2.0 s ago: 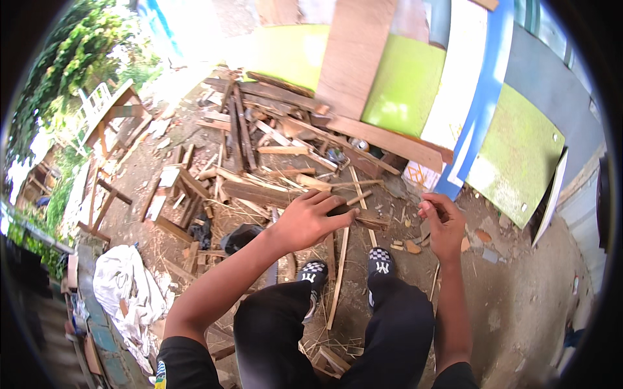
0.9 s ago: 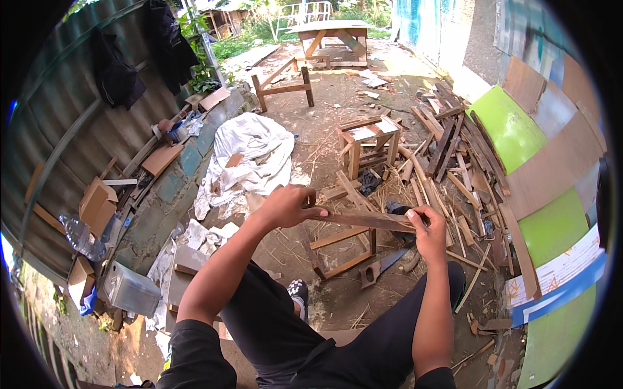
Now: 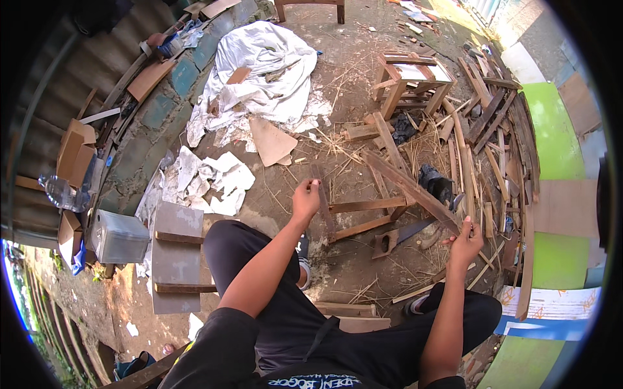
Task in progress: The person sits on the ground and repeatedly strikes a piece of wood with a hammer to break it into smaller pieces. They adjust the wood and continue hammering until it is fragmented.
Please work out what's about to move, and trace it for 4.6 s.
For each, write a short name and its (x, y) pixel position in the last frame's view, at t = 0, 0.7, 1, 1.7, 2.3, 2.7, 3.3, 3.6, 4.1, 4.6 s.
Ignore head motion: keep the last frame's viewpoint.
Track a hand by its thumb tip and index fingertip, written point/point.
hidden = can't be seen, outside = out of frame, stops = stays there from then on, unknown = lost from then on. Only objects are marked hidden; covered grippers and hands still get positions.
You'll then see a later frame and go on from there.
dark brown wooden slat: (413, 190) (418, 195) (425, 200) (430, 205) (442, 220) (473, 226) (509, 290) (492, 259) (437, 252) (433, 270)
claw hammer with wooden handle: hidden hidden hidden hidden hidden hidden (473, 335) (473, 335) (458, 323) (452, 327)
left hand: (318, 180)/(317, 180) (333, 209)/(332, 208) (330, 206)/(331, 207) (326, 203)/(330, 205) (334, 191)/(323, 185) (429, 214)/(435, 187) (511, 306)/(510, 285) (496, 278)/(494, 262) (439, 255)/(435, 248) (439, 271)/(433, 266)
right hand: (469, 216)/(461, 224) (477, 223)/(469, 231) (480, 227)/(473, 234) (485, 234)/(477, 243) (490, 256)/(483, 261) (500, 265)/(496, 263) (527, 321)/(529, 315) (513, 356)/(513, 349) (456, 334)/(460, 333) (447, 338)/(451, 335)

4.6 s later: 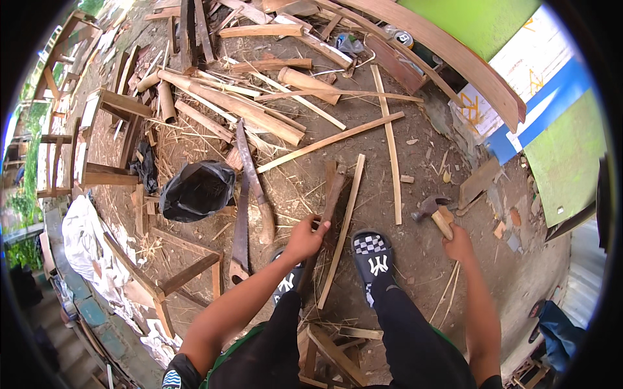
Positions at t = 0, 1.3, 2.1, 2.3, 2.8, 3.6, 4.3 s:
dark brown wooden slat: (321, 229) (334, 254) (337, 254) (336, 255) (336, 252) stops
claw hammer with wooden handle: (440, 222) (355, 229) (348, 214) (345, 213) (350, 216) (351, 209) (363, 190)
left hand: (329, 223)/(321, 220) (337, 258)/(326, 224) (339, 255)/(328, 221) stops
right hand: (446, 241)/(450, 229) (359, 229)/(365, 234) (353, 206)/(363, 206) (349, 206)/(362, 204) (357, 210)/(370, 207) (358, 197)/(373, 194) (364, 169)/(370, 168)

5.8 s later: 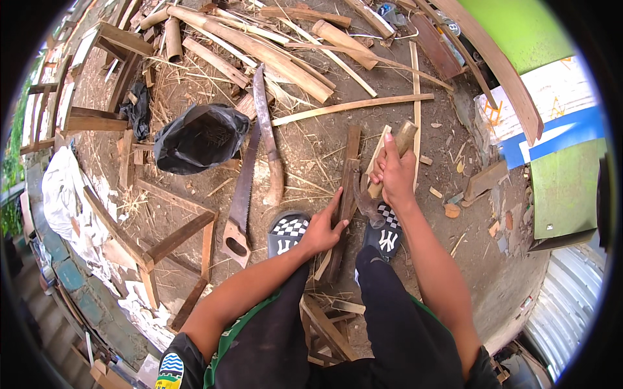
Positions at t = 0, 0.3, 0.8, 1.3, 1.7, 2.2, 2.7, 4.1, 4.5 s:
dark brown wooden slat: (344, 220) (345, 220) (344, 220) (345, 219) (347, 218) (349, 217) (351, 220) (354, 200) (353, 200)
claw hammer with wooden handle: (384, 175) (379, 174) (379, 176) (380, 173) (382, 172) (380, 180) (364, 178) (386, 139) (384, 140)
left hand: (346, 223)/(339, 185) (347, 223)/(339, 185) (347, 224)/(340, 187) (349, 220)/(342, 184) (351, 219)/(342, 183) (351, 219)/(342, 184) (358, 226)/(338, 193) (358, 208)/(347, 170) (359, 208)/(346, 171)
right hand: (389, 134)/(387, 158) (382, 133)/(381, 156) (392, 135)/(388, 155) (404, 130)/(399, 146) (399, 136)/(397, 151) (384, 157)/(383, 168) (386, 143)/(386, 160) (402, 71)/(401, 86) (389, 69)/(391, 81)

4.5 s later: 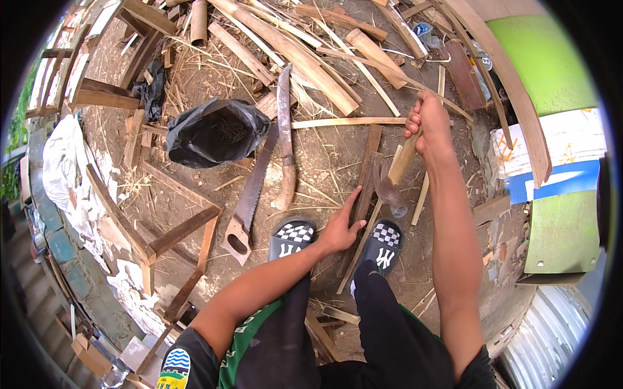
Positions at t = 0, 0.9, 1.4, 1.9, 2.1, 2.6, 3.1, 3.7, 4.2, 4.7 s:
claw hammer with wooden handle: (402, 163) (399, 163) (398, 165) (398, 166) (400, 168) (401, 170) (406, 181) (399, 163) (401, 181) (410, 166)
right hand: (420, 94)/(420, 107) (415, 97)/(416, 112) (420, 101)/(419, 118) (425, 105)/(420, 123) (433, 110)/(430, 127) (437, 117)/(431, 135) (447, 138)/(438, 155) (437, 108)/(432, 122) (446, 141)/(432, 159) (444, 111)/(438, 127)

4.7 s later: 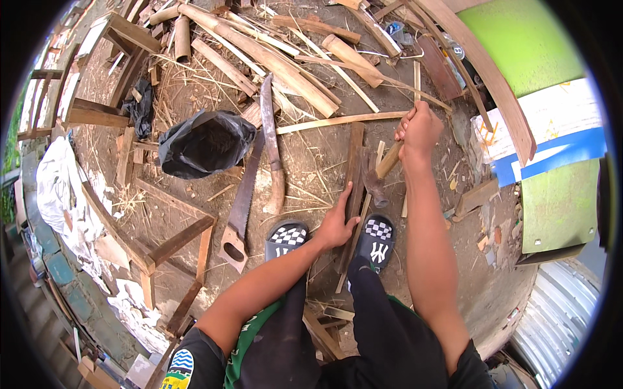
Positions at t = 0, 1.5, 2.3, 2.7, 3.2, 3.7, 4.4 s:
dark brown wooden slat: (353, 209) (344, 203) (342, 211) (339, 204) (335, 202) (327, 196) (326, 196)
claw hammer with wooden handle: (390, 159) (384, 140) (378, 160) (384, 153) (385, 153) (399, 152) (405, 175)
left hand: (358, 219)/(349, 182) (340, 217)/(341, 192) (343, 215)/(344, 193) (340, 206)/(341, 192) (343, 206)/(339, 187) (333, 198)/(333, 180) (327, 197)/(331, 180)
right hand: (418, 103)/(414, 118) (354, 111)/(369, 127) (340, 172)/(345, 167) (365, 146)/(363, 143) (371, 135)/(381, 148) (405, 109)/(406, 128) (450, 155)/(439, 166)

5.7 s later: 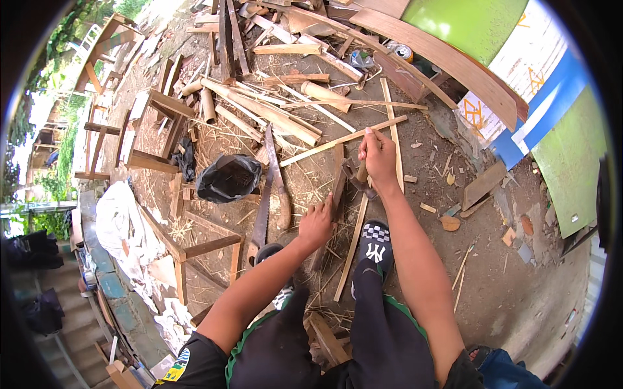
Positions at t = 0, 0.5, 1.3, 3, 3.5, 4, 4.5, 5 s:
dark brown wooden slat: (329, 219) (331, 208) (325, 202) (316, 203) stops
left hand: (331, 224)/(328, 190) (330, 209)/(333, 184) (342, 210)/(339, 187) (351, 197)/(354, 214) (358, 188)/(358, 203) (341, 179)/(342, 195) (331, 144)/(325, 151) (350, 152)/(343, 152)
right hand: (366, 129)/(362, 148) (352, 125)/(351, 143) (351, 99)/(349, 114) (365, 121)/(364, 131) (405, 127)/(408, 133) (403, 126)/(402, 130) (372, 167)/(372, 163) (380, 188)/(371, 169)

